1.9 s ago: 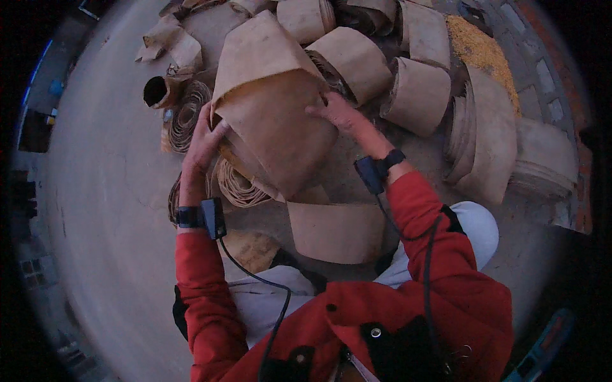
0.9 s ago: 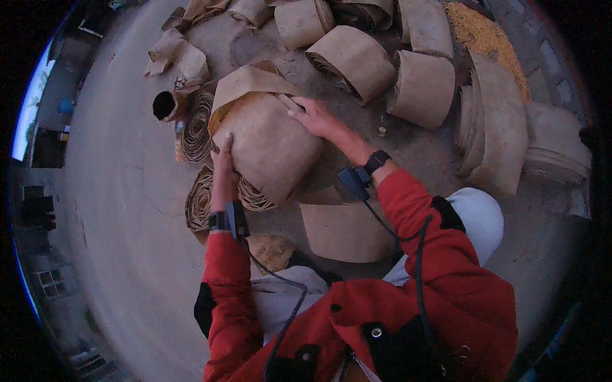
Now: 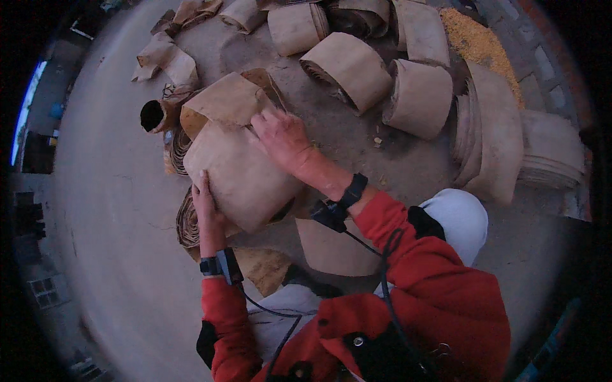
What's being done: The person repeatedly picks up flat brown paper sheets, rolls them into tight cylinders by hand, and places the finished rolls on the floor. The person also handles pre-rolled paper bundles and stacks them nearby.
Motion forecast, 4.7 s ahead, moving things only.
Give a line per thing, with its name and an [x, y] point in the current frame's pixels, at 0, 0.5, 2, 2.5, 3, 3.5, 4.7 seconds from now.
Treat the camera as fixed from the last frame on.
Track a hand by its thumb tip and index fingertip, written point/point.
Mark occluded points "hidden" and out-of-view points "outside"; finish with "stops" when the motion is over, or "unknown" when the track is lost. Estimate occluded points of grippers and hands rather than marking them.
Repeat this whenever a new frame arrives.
brown paper roll with torn flap: [241, 162] [239, 163] [365, 51] [367, 56] [363, 68] [368, 87] [400, 25]
left hand: [203, 172]/[204, 171] [208, 173]/[202, 170] [301, 62]/[272, 43] [296, 101]/[284, 87] [301, 104]/[292, 93] [300, 112]/[295, 103] [338, 148]/[334, 137]
right hand: [253, 141]/[254, 116] [228, 136]/[219, 128] [393, 59]/[396, 54] [390, 58]/[393, 66] [388, 62]/[399, 57] [399, 79]/[412, 85] [422, 29]/[426, 30]

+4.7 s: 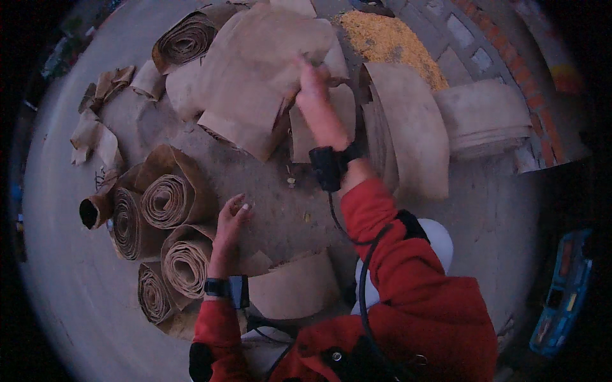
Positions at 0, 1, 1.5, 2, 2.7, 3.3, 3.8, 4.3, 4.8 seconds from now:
brown paper roll with torn flap: [268, 62] [324, 74] [324, 74] [324, 74] [324, 74] [324, 74] [319, 67] [323, 71] [268, 74]
small brown paper roll: [292, 286] [292, 286] [286, 292] [266, 241] [321, 207] [334, 199] stops
left hand: [246, 206]/[243, 194] [262, 228]/[261, 223] [263, 264]/[261, 257] [244, 227]/[233, 217] [292, 212]/[297, 200] [314, 212]/[305, 199] [281, 217]/[275, 212] [281, 230]/[275, 225] [221, 193]/[214, 186]
right hand: [294, 56]/[304, 53] [267, 131]/[266, 131] [289, 278]/[280, 262] [274, 221]/[255, 203] [315, 179]/[309, 169] [312, 109]/[312, 106] [327, 73]/[337, 49] [335, 72]/[338, 68] [306, 46]/[305, 36]

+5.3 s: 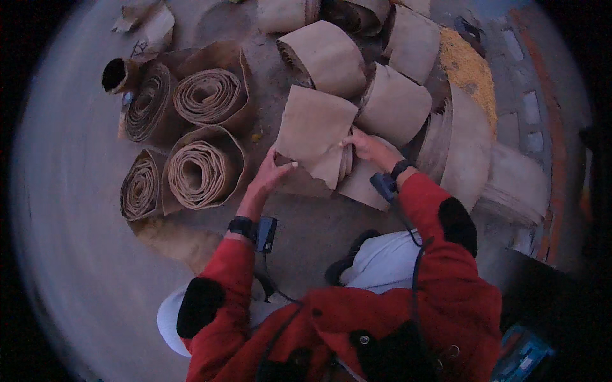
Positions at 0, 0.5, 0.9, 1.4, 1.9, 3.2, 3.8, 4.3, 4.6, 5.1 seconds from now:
brown paper roll with torn flap: [314, 136] [328, 146] [315, 150] [301, 134] stops
coiled brown paper roll: [201, 172] [201, 172] [201, 172] [204, 175] [202, 174] [194, 174] [212, 159] [259, 122] [367, 141] [364, 139]
left hand: [296, 164]/[284, 143] [290, 166]/[279, 147] [205, 133]/[196, 121] [178, 183]/[176, 175] [186, 205]/[185, 192] [170, 209]/[167, 213] [173, 174]/[184, 182] [137, 120]/[142, 116] [198, 92]/[204, 91] [188, 88]/[188, 87]
right hand: [337, 143]/[333, 126] [350, 122]/[348, 122] [332, 124]/[340, 112] [216, 178]/[237, 134] [209, 176]/[231, 132] [203, 208]/[192, 179] [204, 188]/[204, 174] [310, 95]/[301, 76] [406, 140]/[404, 133] [410, 118]/[425, 100]

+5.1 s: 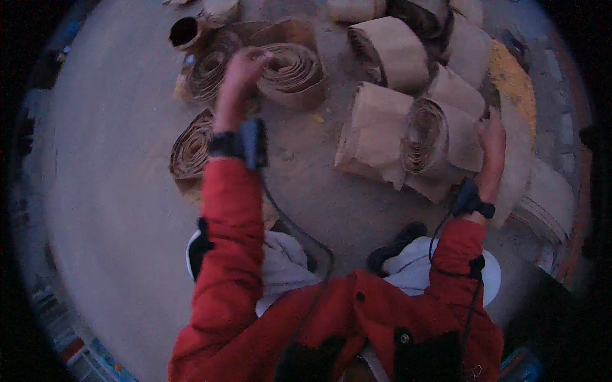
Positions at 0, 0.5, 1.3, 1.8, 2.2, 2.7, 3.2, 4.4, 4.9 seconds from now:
brown paper roll with stained tail: [193, 148] [204, 146] [209, 148] [201, 162] [165, 152] [152, 148] stops
coiled brown paper roll: [290, 70] [290, 70] [290, 70] [290, 70] [290, 70] [290, 70] [290, 70] [286, 121] [289, 120]
rusty Y-shaped pipe: [190, 36] [190, 36] [190, 36] [190, 36] [190, 36] [190, 36] [151, 55] [143, 71] [143, 71]
left hand: [268, 55]/[265, 54] [207, 174]/[205, 143] [206, 164]/[207, 131] [176, 184]/[165, 172] [160, 188]/[171, 186] [174, 113]/[180, 117] [157, 72]/[146, 80] [289, 119]/[284, 97] [274, 105]/[272, 97]
right hand: [475, 120]/[488, 105] [264, 216]/[266, 200] [233, 194]/[223, 166] [217, 174]/[200, 164] [157, 168]/[156, 165] [173, 66]/[176, 49] [153, 61]/[157, 50] [305, 89]/[314, 76] [313, 98]/[309, 85]

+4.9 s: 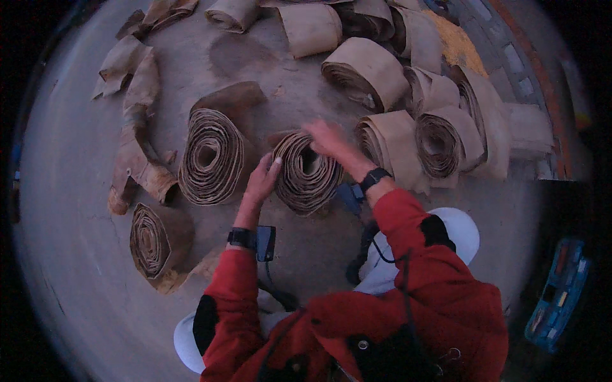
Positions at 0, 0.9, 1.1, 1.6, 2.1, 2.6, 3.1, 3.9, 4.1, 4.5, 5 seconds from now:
coiled brown paper roll: [306, 172] [308, 113] [304, 113] stops
large coiled brown paper roll: [213, 156] [213, 156] [213, 156] [214, 163] [217, 173] [213, 175] [196, 183] [177, 121] [187, 90] [222, 51] [244, 52]
left hand: [279, 160]/[270, 151] [272, 151]/[266, 140] [217, 144]/[203, 132] [201, 173]/[184, 159] [199, 188]/[186, 168] [192, 180]/[178, 167] [200, 181]/[169, 160] [156, 163]/[149, 157] [161, 135]/[155, 132] [218, 83]/[202, 88] [131, 194]/[118, 203]
right hand: [313, 140]/[305, 129] [342, 134]/[342, 107] [333, 133]/[333, 111] [230, 164]/[238, 152] [242, 93]/[228, 76] [246, 162]/[243, 159] [220, 179]/[227, 168] [182, 129]/[181, 91] [195, 95]/[199, 56] [227, 34]/[216, 12] [254, 50]/[249, 43]

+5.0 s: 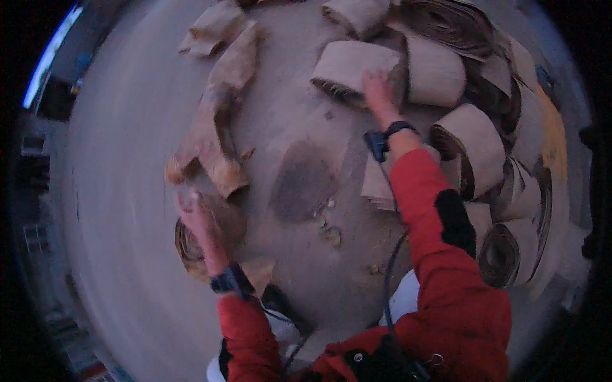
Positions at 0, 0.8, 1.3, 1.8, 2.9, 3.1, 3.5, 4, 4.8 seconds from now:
brown paper roll with stained tail: [206, 239] [216, 218] [213, 227] [264, 231] [332, 159] [332, 158] [334, 156] [315, 146] [326, 142]
left hand: [196, 191]/[179, 189] [196, 235]/[200, 233] [233, 223]/[206, 207] [266, 233]/[259, 211] [320, 180]/[318, 174] [320, 176]/[320, 170] [313, 169]/[318, 171] [281, 189]/[276, 185] [326, 178]/[311, 164]
right hand: [370, 77]/[366, 67] [249, 281]/[250, 251] [263, 265]/[264, 264] [286, 201]/[284, 185] [330, 157]/[341, 125] [332, 161]/[339, 136] [327, 183]/[330, 166] [326, 132]/[322, 118] [374, 187]/[368, 161]

